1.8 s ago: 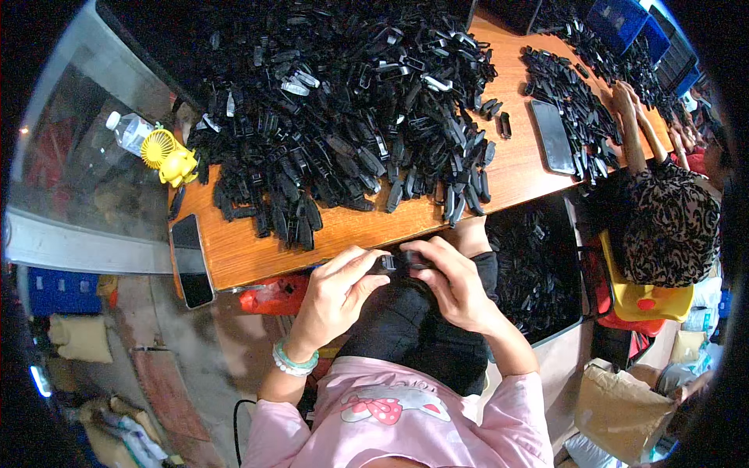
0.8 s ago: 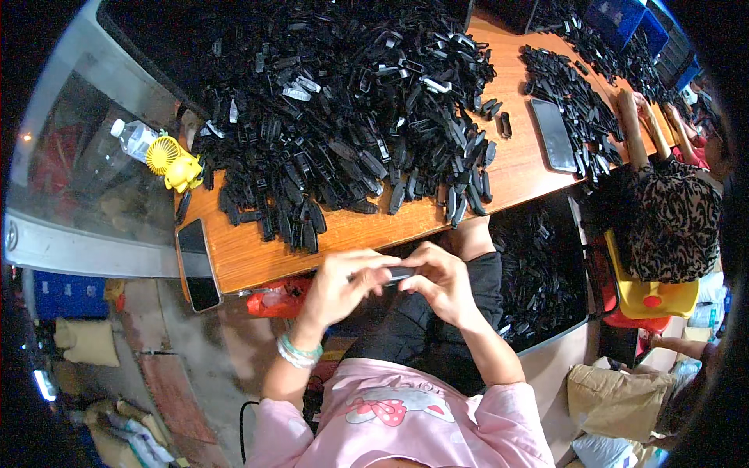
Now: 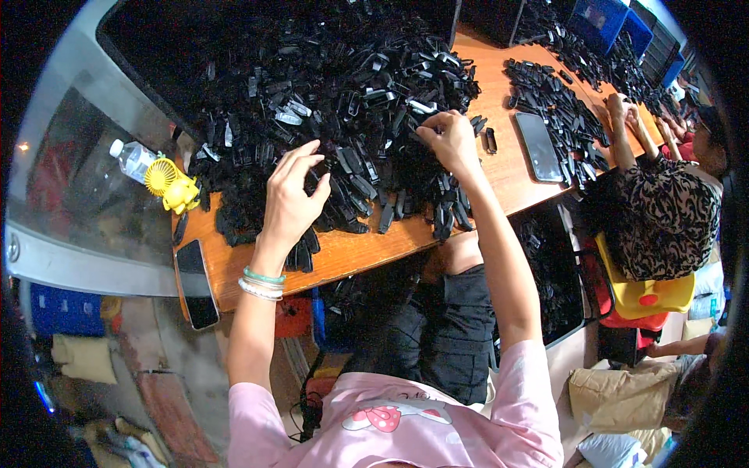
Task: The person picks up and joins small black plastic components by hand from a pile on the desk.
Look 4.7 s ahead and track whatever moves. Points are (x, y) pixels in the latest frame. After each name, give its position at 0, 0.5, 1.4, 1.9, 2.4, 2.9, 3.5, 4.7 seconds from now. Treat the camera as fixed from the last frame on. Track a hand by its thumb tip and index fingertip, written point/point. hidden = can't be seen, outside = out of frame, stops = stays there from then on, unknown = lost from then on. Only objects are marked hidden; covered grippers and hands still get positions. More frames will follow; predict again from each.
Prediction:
black plastic cover piece: (314, 179) (343, 249) (344, 263) (370, 279) (378, 282) (366, 280) hidden hidden
black plastic clip frame: hidden hidden (388, 197) (387, 271) (395, 279) (379, 282) hidden hidden
left hand: (324, 169)/(321, 153) (353, 251)/(342, 240) (352, 268)/(351, 257) (366, 288)/(362, 263) (379, 290)/(372, 266) (369, 281)/(365, 262) (351, 182)/(336, 184) (371, 268)/(360, 253)
right hand: (417, 126)/(425, 124) (412, 138)/(419, 126) (385, 216)/(387, 188) (391, 284)/(379, 255) (402, 291)/(390, 258) (375, 293)/(367, 257) (388, 236)/(387, 217) (386, 275)/(379, 243)

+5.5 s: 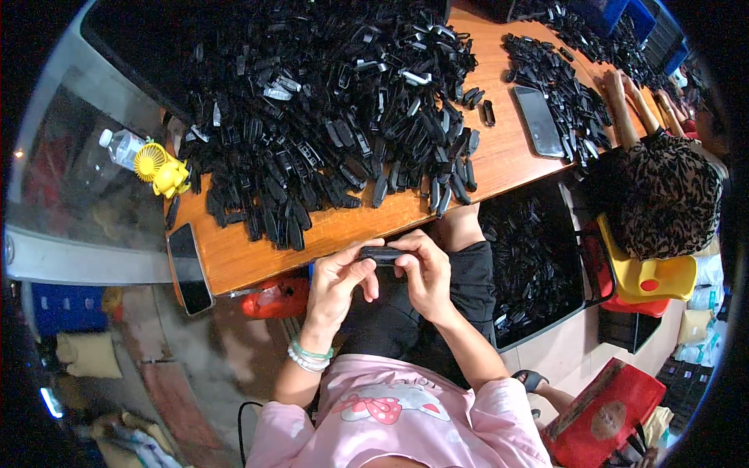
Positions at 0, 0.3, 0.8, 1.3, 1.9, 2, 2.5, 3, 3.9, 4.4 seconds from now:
black plastic cover piece: hidden (322, 198) (332, 213) (372, 252) (373, 251) (365, 259) (391, 276) hidden hidden hidden
black plastic clip frame: hidden hidden (456, 174) (394, 251) (387, 253) (373, 259) (398, 278) hidden hidden hidden
black plastic cover piece: (346, 201) (346, 201) (346, 201) (346, 201) (346, 201) (346, 201) (346, 201) (346, 208) (357, 261) (367, 277)
black plastic clip frame: hidden hidden hidden hidden hidden hidden hidden hidden (449, 221) (389, 274)
left hand: (370, 258)/(380, 242) (322, 207)/(334, 182) (348, 217)/(334, 190) (374, 262)/(367, 239) (377, 261)/(373, 244) (381, 263)/(371, 237) (382, 276)/(385, 260) (352, 214)/(347, 198) (362, 280)/(359, 250) (368, 284)/(362, 262)
right hand: (396, 251)/(391, 244) (397, 253)/(391, 228) (454, 178)/(454, 157) (396, 261)/(388, 233) (393, 267)/(382, 233) (388, 273)/(373, 244) (396, 282)/(393, 268) (462, 218)/(462, 206) (464, 224)/(450, 200) (385, 286)/(379, 256)

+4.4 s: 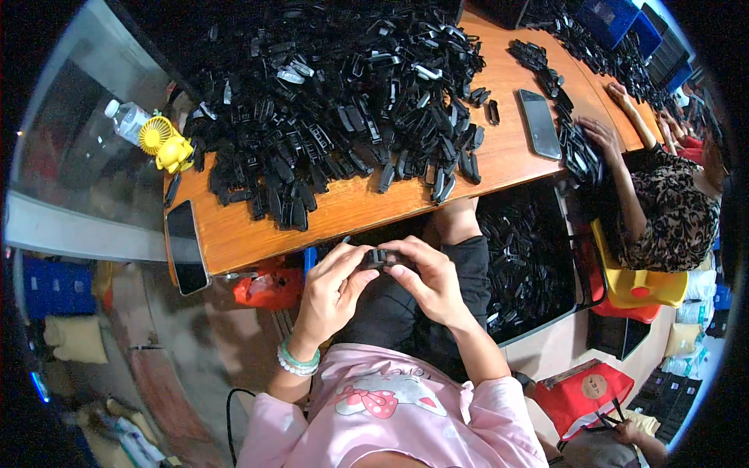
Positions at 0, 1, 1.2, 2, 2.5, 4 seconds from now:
black plastic cover piece: hidden (303, 221) (300, 210) (344, 224) (369, 249) hidden
black plastic clip frame: hidden hidden hidden (421, 223) (386, 253) hidden
black plastic cover piece: hidden hidden hidden (315, 192) (315, 192) (331, 203)
left hand: (372, 267)/(367, 245) (300, 228)/(304, 207) (300, 226)/(312, 204) (345, 228)/(336, 213) (368, 253)/(366, 234) (331, 210)/(326, 193)
right hand: (389, 269)/(384, 239) (377, 264)/(375, 250) (452, 204)/(450, 191) (432, 224)/(421, 203) (385, 264)/(380, 237) (436, 200)/(434, 184)

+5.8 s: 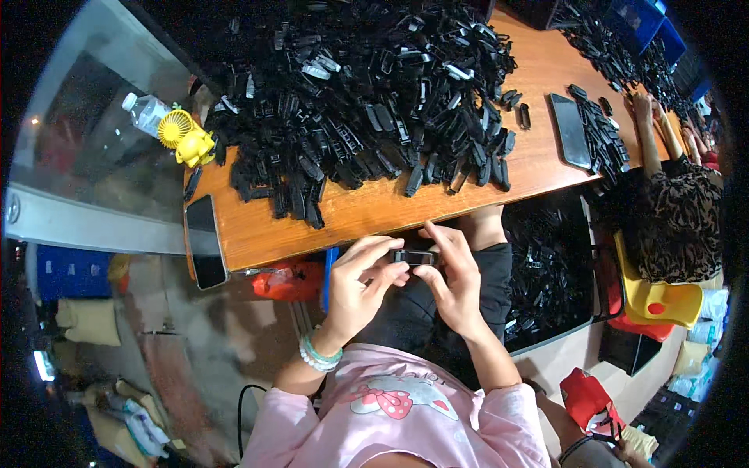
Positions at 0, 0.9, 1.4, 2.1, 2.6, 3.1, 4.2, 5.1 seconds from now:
black plastic clip frame: (420, 257) (408, 267) hidden hidden hidden hidden hidden hidden
black plastic cover piece: (314, 214) (314, 214) (317, 218) (382, 236) (399, 263) (405, 260) hidden hidden
black plastic clip frame: (458, 179) (458, 179) (458, 179) (458, 216) (421, 262) (414, 262) hidden hidden
black plastic cover piece: (413, 181) (413, 181) (413, 181) (413, 181) (413, 181) (413, 181) (412, 183) (426, 242)
black plastic clip frame: hidden hidden hidden hidden hidden hidden (503, 170) (442, 244)
left hand: (401, 264)/(401, 239) (378, 272)/(388, 249) (315, 231)/(325, 211) (381, 247)/(370, 225) (404, 273)/(399, 246) (410, 268)/(405, 250) (412, 186)/(397, 192) (424, 253)/(419, 234)
right hand: (417, 265)/(424, 223) (402, 276)/(404, 252) (427, 247)/(424, 233) (449, 225)/(456, 213) (416, 275)/(415, 249) (414, 274)/(416, 244) (506, 172)/(508, 161) (442, 255)/(438, 225)

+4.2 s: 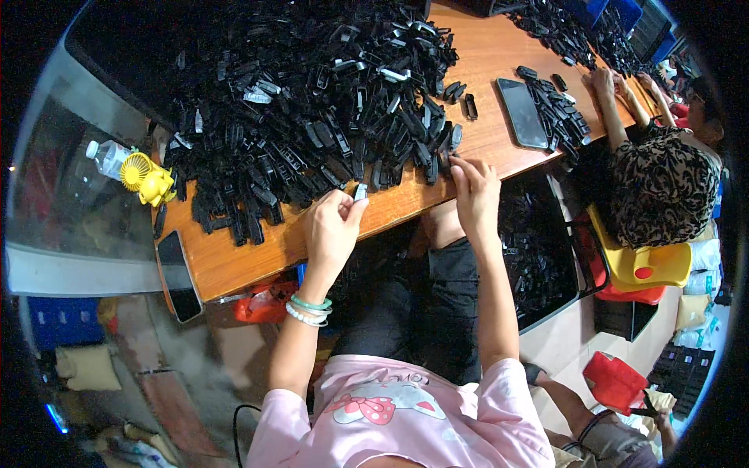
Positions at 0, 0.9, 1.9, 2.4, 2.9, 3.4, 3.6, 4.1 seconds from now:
black plastic cover piece: (359, 193) (376, 251) (382, 259) hidden hidden hidden hidden hidden
black plastic clip frame: (452, 165) (394, 250) (393, 260) hidden hidden hidden hidden hidden
black plastic cover piece: hidden hidden hidden hidden hidden (445, 103) (412, 115) (368, 251)
black plastic clip frame: hidden hidden hidden hidden hidden (437, 169) (446, 175) (397, 240)
left hand: (361, 196)/(347, 205) (378, 261)/(371, 244) (372, 263)/(376, 242) (375, 217)/(373, 206) (455, 130)/(450, 127) (451, 95)/(442, 94) (405, 94)/(402, 102) (374, 260)/(370, 216)
right hand: (455, 166)/(455, 155) (395, 261)/(388, 232) (383, 270)/(391, 239) (439, 188)/(439, 172) (447, 185)/(450, 167) (444, 177)/(447, 167) (448, 178)/(451, 172) (398, 248)/(385, 224)

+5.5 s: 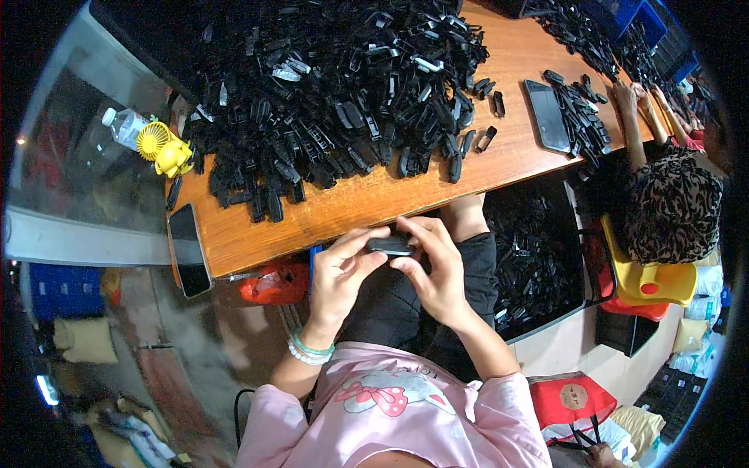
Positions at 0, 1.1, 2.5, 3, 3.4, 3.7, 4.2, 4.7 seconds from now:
black plastic cover piece: (454, 168) (469, 187) (415, 233) (429, 247) hidden hidden hidden hidden
black plastic clip frame: (486, 139) (490, 169) (425, 234) (438, 250) hidden hidden hidden hidden
black plastic cover piece: hidden hidden hidden hidden hidden hidden (371, 185) (335, 190)
left hand: (384, 251)/(383, 226) (456, 190)/(460, 177) (422, 241)/(417, 234) (421, 247)/(427, 232) (419, 164)/(412, 155) (392, 182)/(386, 173) (375, 187)/(367, 176) (336, 192)/(326, 183)
right hand: (392, 258)/(396, 223) (494, 173)/(494, 156) (423, 248)/(423, 218) (428, 257)/(435, 238) (442, 198)/(439, 186) (439, 175)/(437, 152) (425, 174)/(424, 152) (425, 180)/(426, 154)

